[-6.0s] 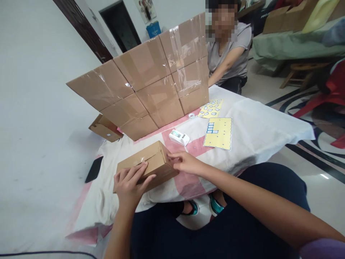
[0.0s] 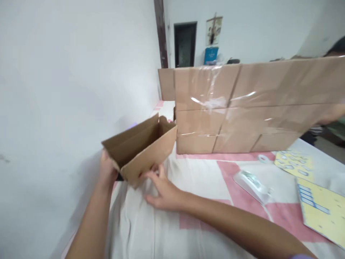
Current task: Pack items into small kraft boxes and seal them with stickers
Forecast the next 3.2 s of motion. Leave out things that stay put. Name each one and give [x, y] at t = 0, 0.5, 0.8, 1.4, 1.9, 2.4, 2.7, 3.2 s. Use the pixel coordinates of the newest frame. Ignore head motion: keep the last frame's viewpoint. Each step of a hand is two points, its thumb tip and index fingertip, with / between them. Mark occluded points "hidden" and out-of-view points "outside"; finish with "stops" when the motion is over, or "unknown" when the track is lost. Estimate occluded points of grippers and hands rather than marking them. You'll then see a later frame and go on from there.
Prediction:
small kraft box: [143, 150] [241, 219] [279, 244] [282, 246] outside outside outside outside
purple soft packet: hidden hidden hidden [272, 236] outside [305, 226] [291, 226] [278, 226]
right hand: [144, 199]/[139, 176] outside/[249, 255] [310, 249]/[311, 225] [303, 231]/[338, 208] [339, 252]/outside [338, 253]/[344, 243] outside outside

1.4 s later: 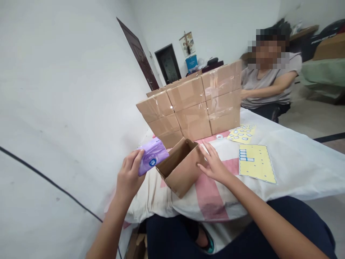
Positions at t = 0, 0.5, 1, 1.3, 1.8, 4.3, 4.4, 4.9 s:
small kraft box: [181, 168] [187, 173] [185, 174] [184, 175] [184, 175] [186, 174] [185, 175] [183, 171]
purple soft packet: [153, 155] [168, 155] [174, 153] [179, 157] [179, 160] [193, 163] [185, 168] hidden
left hand: [144, 165]/[145, 150] [162, 158]/[151, 143] [167, 151]/[164, 148] [170, 153]/[170, 153] [170, 154]/[171, 155] [189, 164]/[191, 161] [177, 160]/[179, 158] [169, 171]/[168, 160]
right hand: [200, 163]/[198, 146] [203, 164]/[201, 146] [201, 164]/[196, 157] [200, 170]/[199, 168] [201, 169]/[201, 166] [204, 170]/[202, 166] [204, 169]/[200, 163] [202, 163]/[198, 150]

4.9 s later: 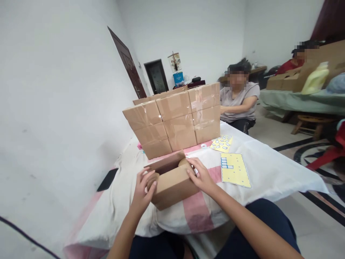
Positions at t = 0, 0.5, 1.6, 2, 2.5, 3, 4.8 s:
small kraft box: [170, 181] [172, 182] [167, 180] [167, 181] [166, 181] [166, 179] [163, 183]
left hand: [155, 182]/[154, 170] [165, 187]/[165, 175] [162, 186]/[159, 173] [162, 186]/[159, 174] [161, 186]/[158, 174] [162, 186]/[158, 174] [147, 180]/[147, 177]
right hand: [189, 172]/[185, 159] [187, 171]/[182, 166] [192, 161]/[194, 163] [195, 162]/[196, 164] [198, 165]/[202, 171] [196, 167]/[198, 170] [169, 166]/[166, 157]

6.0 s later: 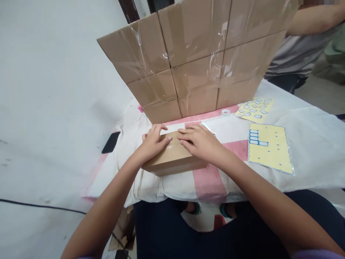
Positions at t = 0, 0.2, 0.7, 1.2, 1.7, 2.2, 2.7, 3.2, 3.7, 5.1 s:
yellow dotted sticker sheet: [269, 147] [269, 147] [269, 147] [259, 148] [253, 146] [243, 145] [241, 144] [240, 146] [241, 141] [257, 144]
small blue-edged sticker: hidden hidden hidden hidden hidden hidden hidden hidden [218, 140] [223, 128]
left hand: [171, 138]/[168, 131] [174, 147]/[170, 131] [169, 137]/[169, 131] [258, 172]/[259, 161] [253, 162]/[239, 139] [236, 142]/[221, 127] [225, 133]/[219, 134] [230, 137]/[228, 131] [225, 134]/[226, 136] [224, 166]/[234, 154]
right hand: [181, 140]/[177, 140] [182, 140]/[177, 140] [202, 129]/[197, 126] [254, 136]/[276, 128] [246, 133]/[254, 128] [235, 131]/[234, 126] [231, 133]/[230, 129] [230, 135]/[227, 130] [232, 132]/[233, 129] [222, 130]/[225, 133]

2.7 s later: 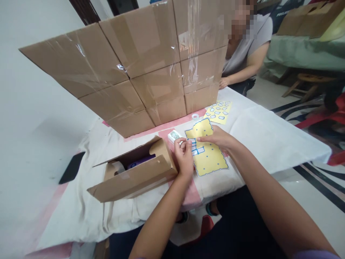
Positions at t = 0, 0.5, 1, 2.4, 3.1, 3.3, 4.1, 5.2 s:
small kraft box: [135, 171] [135, 171] [135, 171] [135, 171] [138, 168] [138, 168] [146, 167] [146, 170]
yellow dotted sticker sheet: [206, 147] [206, 150] [207, 145] [222, 143] stops
small blue-edged sticker: hidden hidden [186, 147] [189, 135] [157, 140] [159, 143] [163, 145] hidden
left hand: [190, 140]/[186, 141] [195, 143]/[193, 137] [190, 141]/[192, 142] [189, 177]/[193, 165] [112, 163]/[99, 154] [115, 163]/[101, 153] [135, 164]/[137, 162] [144, 180]/[139, 159]
right hand: [195, 140]/[195, 134] [194, 141]/[193, 136] [197, 138]/[198, 135] [189, 137]/[191, 139] [153, 140]/[150, 134] [155, 143]/[152, 139] [161, 145]/[158, 148] [177, 148]/[177, 151]

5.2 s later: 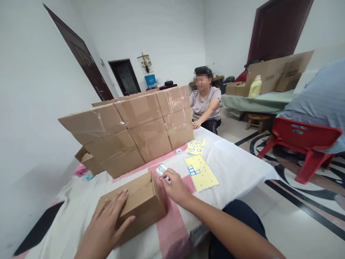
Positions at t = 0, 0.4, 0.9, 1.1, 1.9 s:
right hand: [162, 179]/[162, 181] [161, 181]/[162, 185] [161, 185]/[160, 189] [160, 186]/[159, 190] [168, 202]/[160, 201]

